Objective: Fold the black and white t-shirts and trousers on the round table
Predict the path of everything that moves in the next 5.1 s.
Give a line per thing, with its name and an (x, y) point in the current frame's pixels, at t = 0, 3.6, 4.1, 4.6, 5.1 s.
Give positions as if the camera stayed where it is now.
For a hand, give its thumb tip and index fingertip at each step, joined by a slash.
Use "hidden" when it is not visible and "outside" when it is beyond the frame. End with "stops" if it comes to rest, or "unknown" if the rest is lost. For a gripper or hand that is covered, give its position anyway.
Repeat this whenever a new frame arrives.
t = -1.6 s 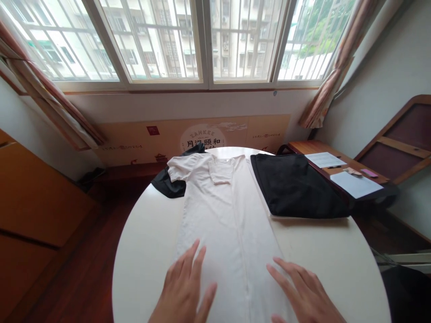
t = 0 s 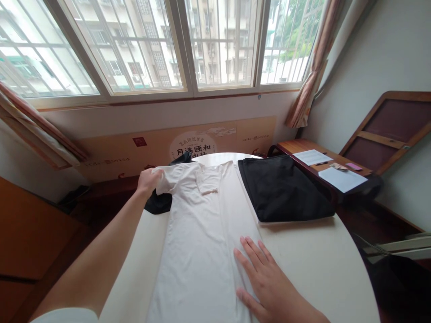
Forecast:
white t-shirt: hidden (228, 257) (228, 257) (235, 249) (231, 239)
right hand: (240, 291)/(231, 253) (222, 248)/(217, 231) (222, 231)/(220, 223) (231, 182)/(232, 174) (233, 178)/(234, 179)

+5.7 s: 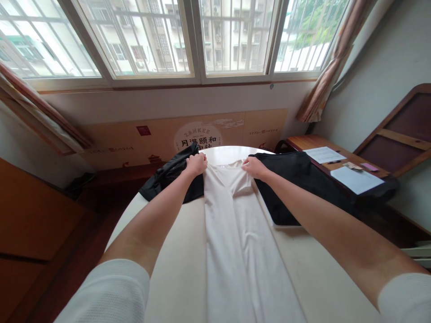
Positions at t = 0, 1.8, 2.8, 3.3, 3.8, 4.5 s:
white t-shirt: (238, 233) (238, 235) (242, 249) (242, 266) (241, 290) (236, 271)
left hand: (206, 162)/(205, 160) (246, 169)/(248, 164) outside unknown
right hand: (243, 167)/(243, 167) outside (246, 309)/(229, 259) outside/(234, 309) outside (262, 279)/(254, 258)

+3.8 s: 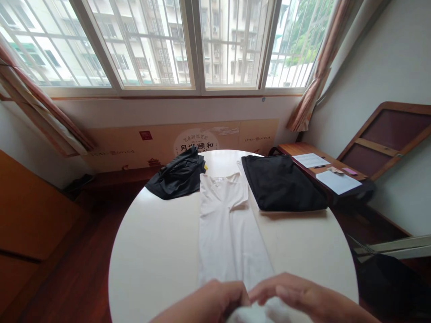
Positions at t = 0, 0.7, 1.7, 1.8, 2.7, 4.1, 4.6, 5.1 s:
white t-shirt: (230, 244) (228, 243) (228, 219) (228, 211) (228, 240) (221, 261) (249, 254) (290, 178)
right hand: (276, 306)/(248, 304) (248, 247)/(242, 232) (241, 175)/(244, 181) (241, 170)/(242, 172) (221, 295)/(209, 249) (229, 217)/(230, 215) (273, 218)/(265, 203) (297, 142)/(300, 130)

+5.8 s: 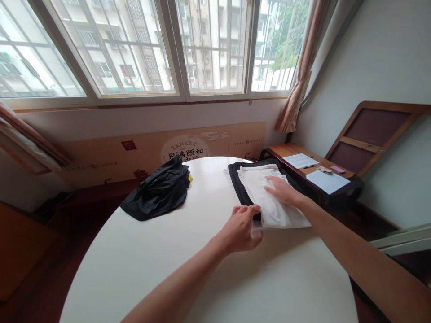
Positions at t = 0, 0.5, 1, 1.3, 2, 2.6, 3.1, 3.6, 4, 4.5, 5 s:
white t-shirt: (273, 196) (275, 196) (276, 188) (273, 186) (265, 193) stops
black Nike t-shirt: (159, 192) (159, 192) (159, 192) (159, 192) (159, 192) (159, 192) (159, 192) (159, 192) (159, 192) (161, 191) (189, 216)
left hand: (261, 231)/(263, 210) (249, 188)/(248, 188) (249, 163)/(248, 163) (254, 172)/(246, 175) (267, 239)/(269, 232) (261, 237)/(266, 223) (266, 246)/(264, 229) (264, 248)/(264, 235) (247, 220)/(246, 214) (156, 196)/(160, 194) (218, 199)/(220, 201)
right hand: (265, 186)/(265, 178) (272, 171)/(276, 172) unknown

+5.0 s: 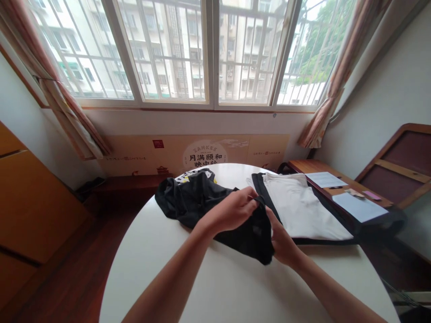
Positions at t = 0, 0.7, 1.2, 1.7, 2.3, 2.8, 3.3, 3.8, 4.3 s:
black Nike t-shirt: (219, 215) (238, 225) (217, 213) (225, 209) (216, 214) (224, 219) (231, 221) (250, 230) (252, 241)
left hand: (258, 202)/(259, 205) (232, 206)/(233, 208) (196, 171)/(191, 179) (178, 172)/(175, 179) (174, 177)/(174, 179) (161, 177)/(160, 176) (173, 182)/(170, 179) (163, 174)/(161, 170) (173, 178)/(167, 174)
right hand: (254, 232)/(253, 211) (276, 208)/(274, 214) (261, 233)/(264, 229) (300, 209)/(305, 220) (273, 214)/(273, 198) (297, 209)/(301, 210) (260, 234)/(253, 218) (305, 241)/(297, 253) (277, 269)/(280, 270)

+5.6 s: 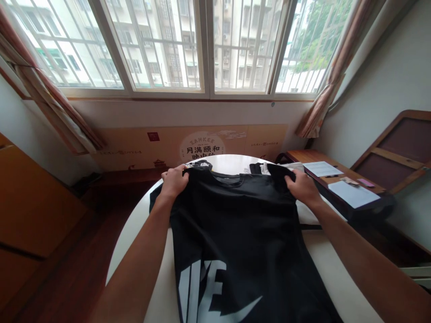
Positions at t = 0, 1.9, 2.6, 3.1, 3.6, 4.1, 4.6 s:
black Nike t-shirt: (237, 244) (238, 245) (235, 237) (237, 230) (241, 225) (237, 220) (244, 226)
right hand: (287, 177)/(287, 178) outside/(239, 268) (279, 182)/(275, 175) (273, 164)/(275, 165) (271, 162)/(274, 165) (276, 163)/(273, 159) (262, 161)/(263, 162)

